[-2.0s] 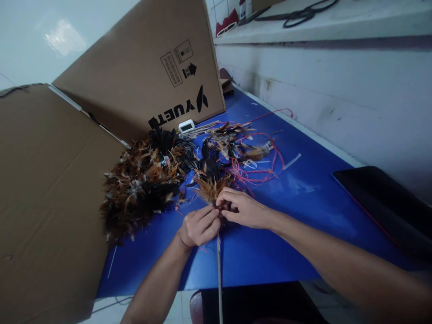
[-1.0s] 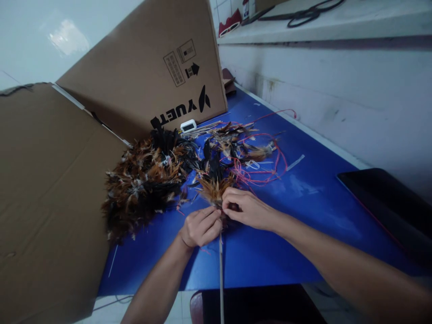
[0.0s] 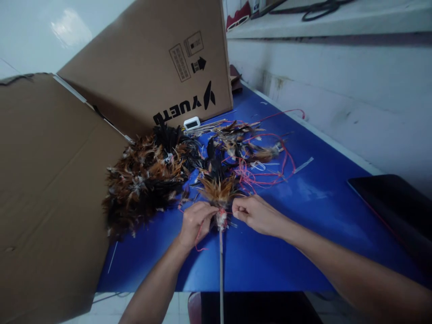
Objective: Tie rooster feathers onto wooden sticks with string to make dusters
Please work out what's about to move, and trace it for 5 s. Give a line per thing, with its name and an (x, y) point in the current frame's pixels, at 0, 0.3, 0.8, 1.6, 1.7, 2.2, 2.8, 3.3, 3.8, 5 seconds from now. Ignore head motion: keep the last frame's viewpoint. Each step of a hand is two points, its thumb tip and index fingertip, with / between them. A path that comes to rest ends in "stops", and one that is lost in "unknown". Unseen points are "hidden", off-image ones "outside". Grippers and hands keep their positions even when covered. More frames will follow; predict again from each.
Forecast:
left hand: (214, 213)/(221, 211) (216, 213)/(216, 215) (217, 212)/(216, 214) (222, 219)/(225, 218) (221, 220)/(225, 219) (219, 214)/(218, 217) (221, 218)/(214, 216) (217, 216)/(218, 218) (216, 214)/(220, 214) (214, 213)/(216, 212)
right hand: (238, 212)/(238, 218) (239, 211)/(238, 219) (237, 214)/(236, 220) (225, 220)/(230, 223) (224, 219)/(230, 223) (225, 212)/(221, 217) (227, 219)/(228, 228) (223, 208)/(217, 210) (220, 205)/(213, 208) (228, 208)/(227, 210)

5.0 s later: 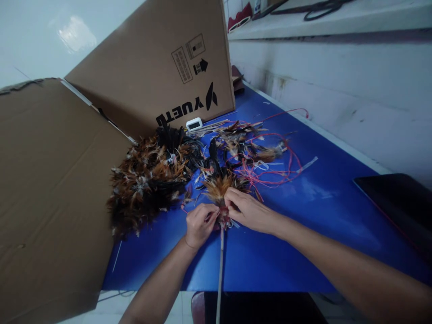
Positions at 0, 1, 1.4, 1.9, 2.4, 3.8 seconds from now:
feather duster on wooden stick: (223, 210) (222, 207) (222, 208) (219, 203) (227, 198) (201, 185)
left hand: (216, 213)/(219, 212) (211, 207)/(205, 197) (216, 217)/(215, 208) (220, 214)/(217, 209) (212, 205)/(216, 201) (207, 183)/(205, 186)
right hand: (231, 208)/(230, 210) (235, 208)/(235, 212) (234, 208)/(234, 213) (227, 209)/(227, 210) (230, 198)/(225, 200) (229, 191)/(230, 187)

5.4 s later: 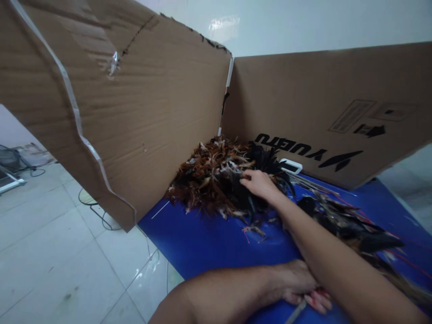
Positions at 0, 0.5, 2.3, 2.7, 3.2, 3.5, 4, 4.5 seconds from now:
feather duster on wooden stick: (325, 290) (326, 286) (323, 275) (330, 270) (349, 285) (353, 286) (350, 285) (347, 285)
small feather tuft with pale base: hidden (235, 186) (262, 220) (372, 285) (362, 288) hidden hidden hidden
left hand: (340, 298)/(321, 287) (344, 297)/(328, 291) (345, 285)/(342, 291) (353, 289)/(341, 287) (360, 280)/(349, 298) (384, 308)/(353, 298) (383, 311)/(353, 301) (377, 302)/(345, 296)
right hand: (242, 180)/(240, 180) (238, 188)/(232, 190) (268, 223)/(265, 226) (398, 298)/(384, 289) (377, 302)/(351, 293) (377, 298)/(355, 289) (369, 294)/(354, 277) (424, 301)/(420, 286)

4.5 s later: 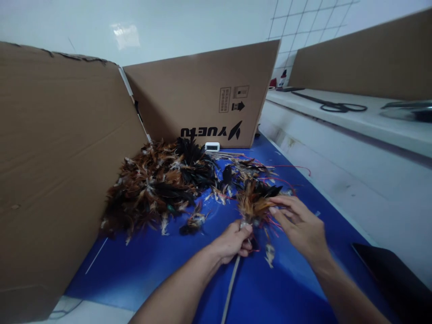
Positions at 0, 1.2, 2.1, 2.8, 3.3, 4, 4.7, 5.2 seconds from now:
small brown feather tuft: (197, 220) (196, 215) (259, 230) (259, 225) hidden hidden hidden hidden
left hand: (257, 225)/(251, 230) (255, 231)/(252, 240) (249, 223)/(254, 230) (256, 230)/(259, 233) (257, 229)/(256, 232) (252, 222)/(249, 229) (251, 222)/(251, 228) (248, 231)/(250, 233)
right hand: (272, 208)/(270, 200) (192, 211)/(191, 215) (266, 233)/(259, 236) (261, 226)/(255, 224) (259, 225)/(255, 217) (270, 225)/(268, 223) (236, 221)/(232, 222) (201, 222)/(196, 226)

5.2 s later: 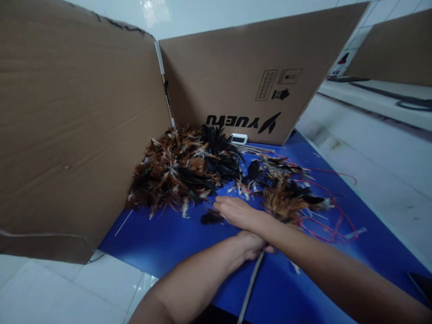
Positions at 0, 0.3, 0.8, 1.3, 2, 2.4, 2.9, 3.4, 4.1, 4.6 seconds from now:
feather duster on wooden stick: (271, 227) (269, 221) (272, 212) (278, 216) (281, 218) (279, 218) (277, 219) (290, 221) (311, 232) (305, 240)
small dark feather tuft: (212, 217) (233, 186) (307, 213) (299, 213) hidden hidden hidden hidden hidden hidden
left hand: (276, 230)/(278, 233) (281, 220)/(275, 224) (278, 214)/(272, 219) (286, 217)/(282, 224) (293, 220)/(286, 225) (292, 221)/(282, 225) (289, 221)/(279, 223) (300, 229)/(286, 224) (320, 245)/(309, 243) (319, 243)/(315, 260)
right hand: (224, 212)/(218, 215) (238, 198)/(235, 198) (295, 221)/(295, 223) (289, 218)/(288, 221) (288, 221)/(289, 221) (287, 223)/(289, 224) (287, 229)/(285, 228) (294, 205)/(282, 201) (312, 203)/(313, 213) (306, 203)/(301, 217)

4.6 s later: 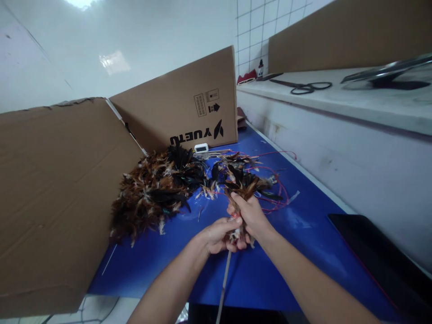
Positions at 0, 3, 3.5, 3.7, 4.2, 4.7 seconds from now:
feather duster on wooden stick: (237, 221) hidden hidden hidden (225, 221) (226, 219)
slender dark feather tuft: hidden hidden (170, 235) (173, 228) (190, 200) (224, 207)
right hand: (232, 192)/(234, 204) (175, 223)/(168, 231) (178, 230)/(175, 237) (181, 232)/(181, 240) (190, 203)/(189, 205) (229, 216)/(230, 224)

